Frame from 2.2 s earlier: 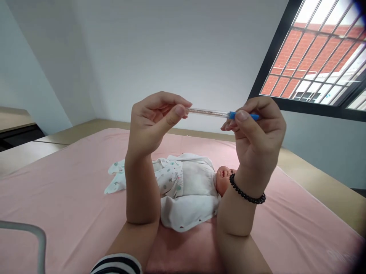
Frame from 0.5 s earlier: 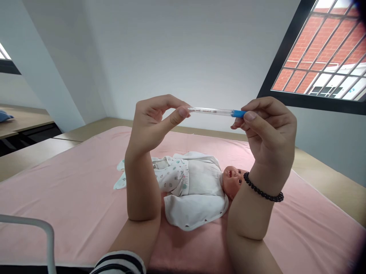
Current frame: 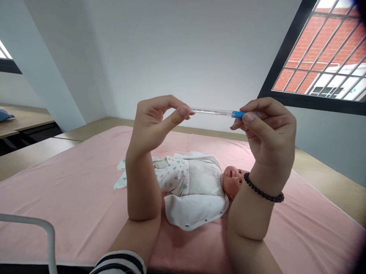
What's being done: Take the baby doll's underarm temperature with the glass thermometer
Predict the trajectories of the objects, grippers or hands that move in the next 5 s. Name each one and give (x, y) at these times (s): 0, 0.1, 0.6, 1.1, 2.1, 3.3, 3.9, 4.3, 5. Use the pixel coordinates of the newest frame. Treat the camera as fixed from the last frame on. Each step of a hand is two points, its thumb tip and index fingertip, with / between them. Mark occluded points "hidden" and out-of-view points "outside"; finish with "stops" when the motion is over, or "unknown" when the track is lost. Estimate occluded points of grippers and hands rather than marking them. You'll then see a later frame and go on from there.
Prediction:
glass thermometer with blue cap: (219, 113) (219, 113) (218, 115) (217, 116) (216, 117) (215, 116) (215, 114) (215, 113) (212, 115)
left hand: (193, 109)/(193, 117) (195, 110)/(192, 119) (192, 107)/(194, 122) (194, 110)/(192, 125) (193, 110)/(190, 124) (192, 109)/(191, 123) (192, 108)/(192, 121) (195, 110)/(191, 119) (194, 111)/(194, 115)
right hand: (241, 117)/(244, 111) (241, 116)/(243, 112) (238, 117)/(240, 113) (237, 117)/(239, 115) (236, 118)/(239, 115) (237, 118)/(239, 113) (236, 118)/(240, 112) (234, 119)/(239, 112) (225, 118)/(225, 112)

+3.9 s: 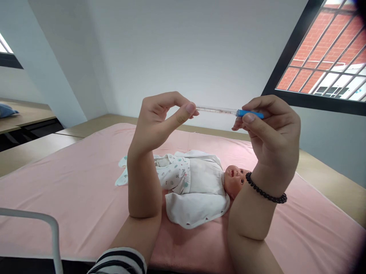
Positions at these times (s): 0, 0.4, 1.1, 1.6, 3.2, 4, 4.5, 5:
glass thermometer with blue cap: (224, 111) (223, 110) (219, 113) (281, 110) (284, 98) (249, 154) (241, 167) (241, 167)
white patterned baby shirt: (198, 190) (198, 190) (198, 190) (198, 190) (198, 190) (198, 190) (208, 194) hidden
left hand: (198, 105)/(197, 119) (201, 107)/(196, 117) (199, 108)/(199, 113) (173, 89)/(180, 103) (184, 91)/(186, 108) (193, 159)/(187, 155) (191, 149)/(192, 139) (190, 155)/(196, 148)
right hand: (242, 117)/(247, 110) (240, 118)/(246, 110) (231, 116)/(231, 110) (269, 118)/(269, 116) (303, 106)/(290, 104) (250, 155)/(249, 153) (240, 156)/(236, 151) (221, 165)/(218, 155)

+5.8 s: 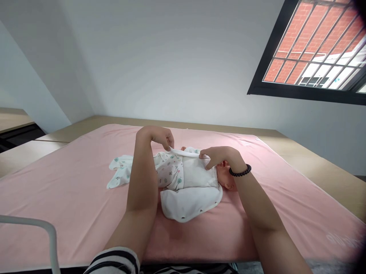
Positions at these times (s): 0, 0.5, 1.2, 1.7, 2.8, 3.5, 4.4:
white patterned baby shirt: (192, 186) (192, 185) (191, 183) (189, 184) (188, 177) (190, 175) (191, 179)
left hand: (173, 154)/(172, 151) (173, 151)/(173, 149) (166, 175)/(171, 173) (167, 208)/(169, 213) (165, 172)/(167, 175) (171, 161)/(165, 163) (207, 169)/(208, 166)
right hand: (208, 170)/(200, 159) (200, 167)/(200, 162) (209, 168)/(208, 173) (219, 206)/(209, 204) (216, 190)/(212, 192) (212, 164)/(220, 167) (213, 166)/(215, 167)

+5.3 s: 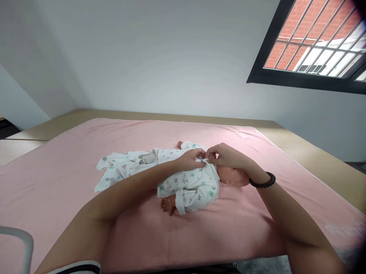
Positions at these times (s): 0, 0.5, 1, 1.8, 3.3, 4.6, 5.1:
left hand: (206, 165)/(207, 158) (204, 164)/(207, 159) (210, 163)/(204, 163) (206, 164)/(208, 161) (208, 164)/(206, 154) (197, 159)/(195, 160) (190, 167)/(192, 165)
right hand: (210, 161)/(206, 162) (210, 160)/(207, 161) (210, 161)/(207, 158) (206, 162)/(212, 160) (213, 159)/(211, 160) (213, 148)/(211, 146) (200, 178)/(196, 176)

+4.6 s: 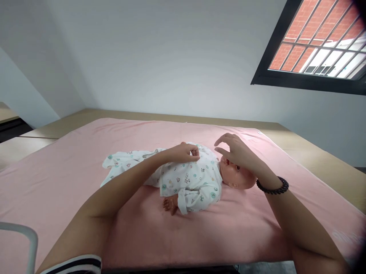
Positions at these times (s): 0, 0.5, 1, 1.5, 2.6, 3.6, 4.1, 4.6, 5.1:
left hand: (201, 160)/(198, 161) (194, 167)/(195, 166) (193, 166)/(196, 167) (193, 166)/(191, 167) (194, 168)/(192, 167) (194, 166)/(193, 168) (196, 162)/(188, 160) (194, 161)/(184, 160) (175, 168)/(177, 164)
right hand: (216, 149)/(214, 147) (203, 178)/(198, 176) (203, 183)/(200, 178) (203, 186)/(200, 176) (203, 190)/(197, 170) (204, 191)/(200, 174) (204, 190)/(198, 166) (205, 189)/(198, 165) (176, 196)/(176, 173)

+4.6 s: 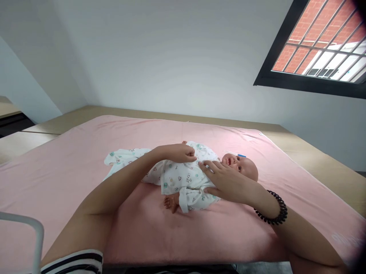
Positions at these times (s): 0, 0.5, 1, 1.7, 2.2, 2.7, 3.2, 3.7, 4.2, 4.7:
left hand: (196, 160)/(186, 158) (178, 166)/(179, 163) (180, 169)/(184, 166) (179, 166)/(179, 167) (179, 165)/(176, 167) (174, 164)/(174, 163) (172, 160)/(176, 161) (173, 167)/(169, 163) (168, 163)/(163, 159) (168, 164)/(163, 161)
right hand: (206, 188)/(200, 164) (178, 194)/(178, 172) (169, 196)/(179, 181) (171, 191)/(178, 177) (173, 191)/(178, 176) (174, 190)/(178, 170) (174, 190)/(178, 165) (174, 190)/(180, 162) (172, 196)/(177, 188) (170, 212)/(177, 193)

